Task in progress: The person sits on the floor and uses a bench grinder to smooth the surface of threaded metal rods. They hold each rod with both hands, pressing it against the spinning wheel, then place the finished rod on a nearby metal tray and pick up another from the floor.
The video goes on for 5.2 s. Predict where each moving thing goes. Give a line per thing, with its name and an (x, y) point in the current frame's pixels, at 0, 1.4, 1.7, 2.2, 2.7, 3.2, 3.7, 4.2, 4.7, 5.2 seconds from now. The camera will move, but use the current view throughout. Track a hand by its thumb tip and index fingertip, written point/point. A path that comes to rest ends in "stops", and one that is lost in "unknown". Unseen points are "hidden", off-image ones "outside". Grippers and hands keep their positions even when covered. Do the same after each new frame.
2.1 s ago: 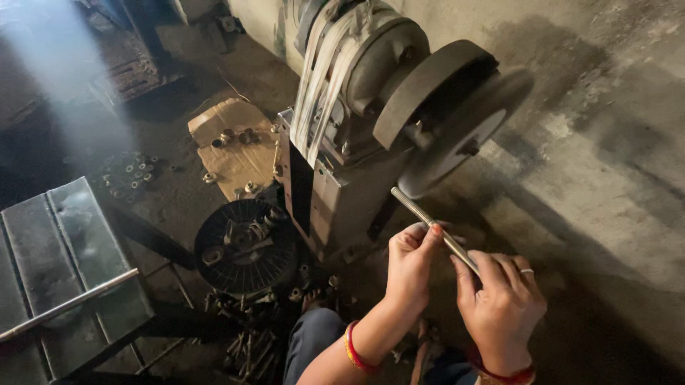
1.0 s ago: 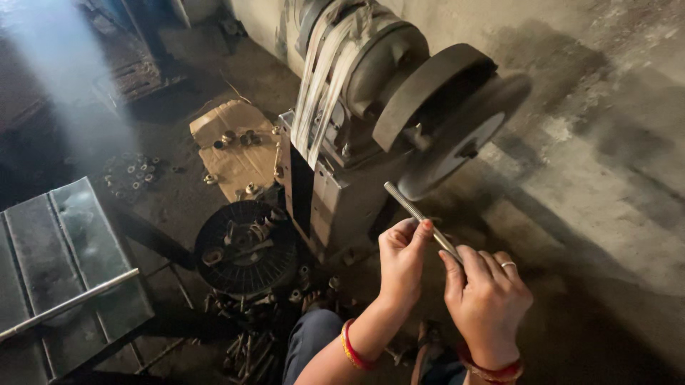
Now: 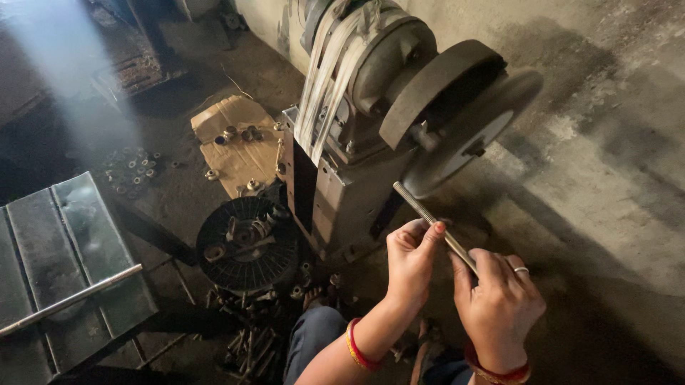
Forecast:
left hand: (443, 224)/(448, 224) (436, 221)/(443, 228) (442, 225)/(450, 230) (430, 216)/(435, 231) (440, 224)/(447, 234) (438, 224)/(446, 229) (429, 216)/(438, 224) (442, 224)/(448, 238) (446, 228)/(452, 238) (437, 222)/(444, 233)
right hand: (455, 252)/(473, 254) (448, 251)/(468, 258) (463, 259)/(476, 254) (449, 249)/(461, 245) (457, 256)/(472, 253) (453, 255)/(472, 256) (445, 245)/(464, 251) (468, 256)/(476, 252) (469, 258)/(483, 263) (457, 255)/(472, 253)

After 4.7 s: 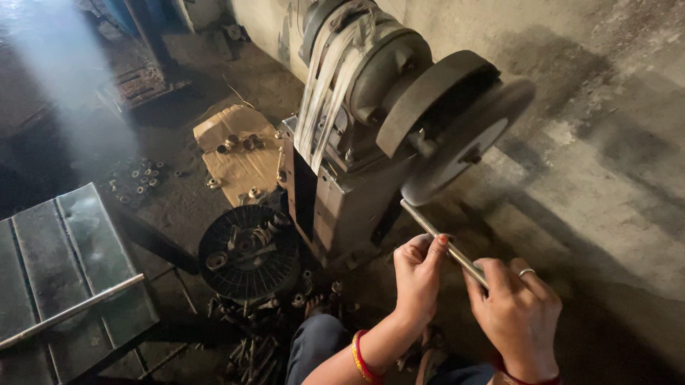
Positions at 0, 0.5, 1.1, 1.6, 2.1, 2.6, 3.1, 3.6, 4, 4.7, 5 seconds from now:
threaded metal rod: (453, 251) (447, 246) (449, 247) (455, 251) (451, 248) (455, 250) (453, 250) (438, 239) (437, 235) (439, 234) (445, 239)
left hand: (445, 235)/(451, 245) (436, 229)/(444, 240) (441, 230)/(448, 242) (448, 236)/(451, 251) (446, 232)/(448, 250) (450, 235)/(454, 249) (447, 234)/(450, 246) (432, 225)/(438, 231) (429, 222)/(435, 231) (435, 226)/(439, 225) (442, 231)/(444, 234)
right hand: (468, 265)/(482, 269) (457, 262)/(471, 260) (456, 264)/(473, 264) (463, 269)/(481, 271) (461, 266)/(479, 276) (475, 266)/(482, 275) (460, 279)/(468, 270) (448, 261)/(456, 254) (448, 256)/(456, 246) (443, 246)/(455, 246) (465, 263)/(465, 249)

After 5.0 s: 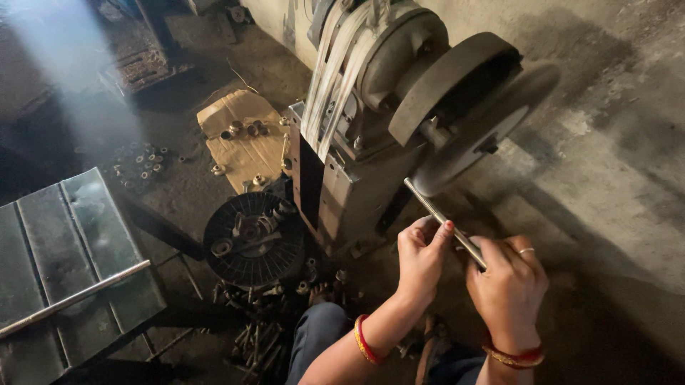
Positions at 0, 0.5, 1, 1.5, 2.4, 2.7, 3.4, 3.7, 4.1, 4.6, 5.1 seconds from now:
threaded metal rod: (455, 231) (449, 228) (459, 235) (445, 225) (444, 225) (450, 232) (462, 244) (452, 243) (446, 244) (380, 235) (365, 227)
left hand: (452, 223)/(454, 225) (446, 218)/(448, 222) (459, 227)/(459, 235) (446, 213)/(444, 223) (445, 213)/(444, 223) (450, 219)/(448, 233) (461, 231)/(459, 244) (455, 231)/(452, 247) (452, 229)/(447, 247) (386, 216)/(388, 236) (385, 214)/(372, 228)
right hand: (475, 256)/(475, 241) (464, 248)/(470, 240) (469, 251)/(485, 254) (449, 240)/(465, 249) (452, 242)/(462, 248) (458, 245)/(476, 268) (471, 264)/(480, 263) (462, 264)/(472, 269) (461, 265)/(459, 275) (366, 270)/(361, 263) (339, 261)/(325, 262)

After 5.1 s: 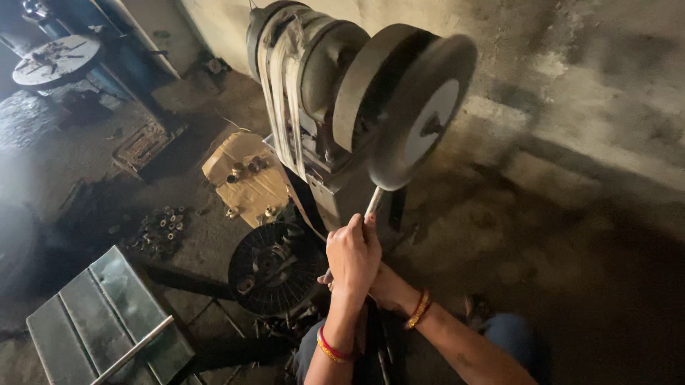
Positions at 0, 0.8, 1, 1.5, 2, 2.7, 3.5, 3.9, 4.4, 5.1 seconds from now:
threaded metal rod: (356, 232) (359, 232) (361, 232) (361, 233) (369, 231) (378, 234) (393, 236) (385, 235) (381, 233) (430, 213)
left hand: (370, 215)/(363, 231) (375, 214)/(366, 232) (378, 216)/(368, 231) (379, 213)/(371, 230) (373, 211)/(372, 230) (373, 207)/(383, 234) (388, 212)/(394, 238) (388, 213)/(390, 235) (391, 211)/(380, 234) (414, 210)/(435, 201)
right hand: (341, 271)/(329, 275) (343, 268)/(331, 273) (344, 269)/(333, 275) (349, 273)/(339, 276) (365, 269)/(358, 252) (384, 272)/(376, 258) (394, 270)/(394, 272) (386, 275)/(376, 267) (382, 271)/(370, 253) (447, 223)/(453, 213)

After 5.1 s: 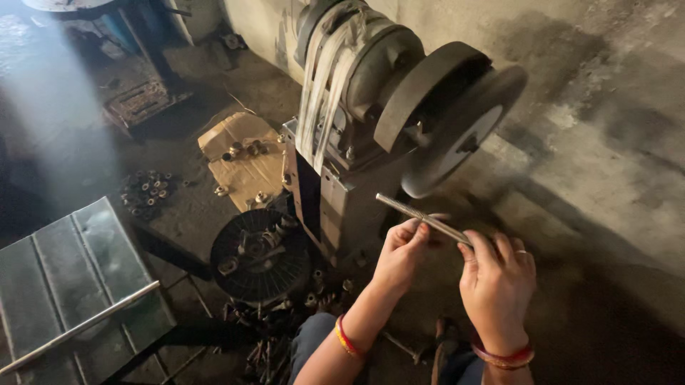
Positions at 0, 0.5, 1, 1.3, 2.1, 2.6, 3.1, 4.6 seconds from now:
left hand: (427, 222)/(446, 217) (422, 212)/(441, 219) (436, 223)/(451, 231) (425, 215)/(440, 225) (423, 215)/(439, 225) (424, 212)/(439, 219) (436, 223)/(450, 229) (440, 228)/(448, 233)
right hand: (461, 241)/(468, 232) (451, 234)/(457, 230) (458, 244)/(478, 249) (445, 237)/(464, 238) (442, 232)/(459, 239) (435, 230)/(452, 238) (444, 240)/(462, 247) (448, 246)/(465, 243)

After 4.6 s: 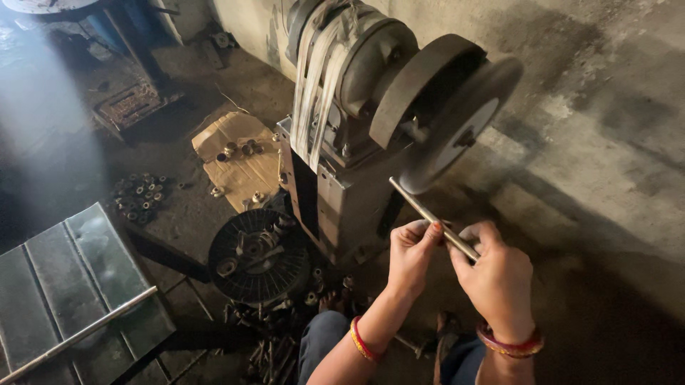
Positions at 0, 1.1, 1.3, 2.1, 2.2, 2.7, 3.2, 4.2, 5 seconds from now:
threaded metal rod: (443, 229) (447, 228) (452, 231) (501, 382) outside outside outside (76, 291) (58, 323)
left hand: (439, 224)/(447, 228) (446, 224)/(453, 234) (450, 229)/(464, 231) outside outside outside outside (20, 320)/(5, 317) outside
right hand: (447, 241)/(464, 238) (453, 238)/(464, 253) (459, 247)/(468, 246) outside outside outside outside (242, 251)/(237, 231) (421, 314)/(421, 305)

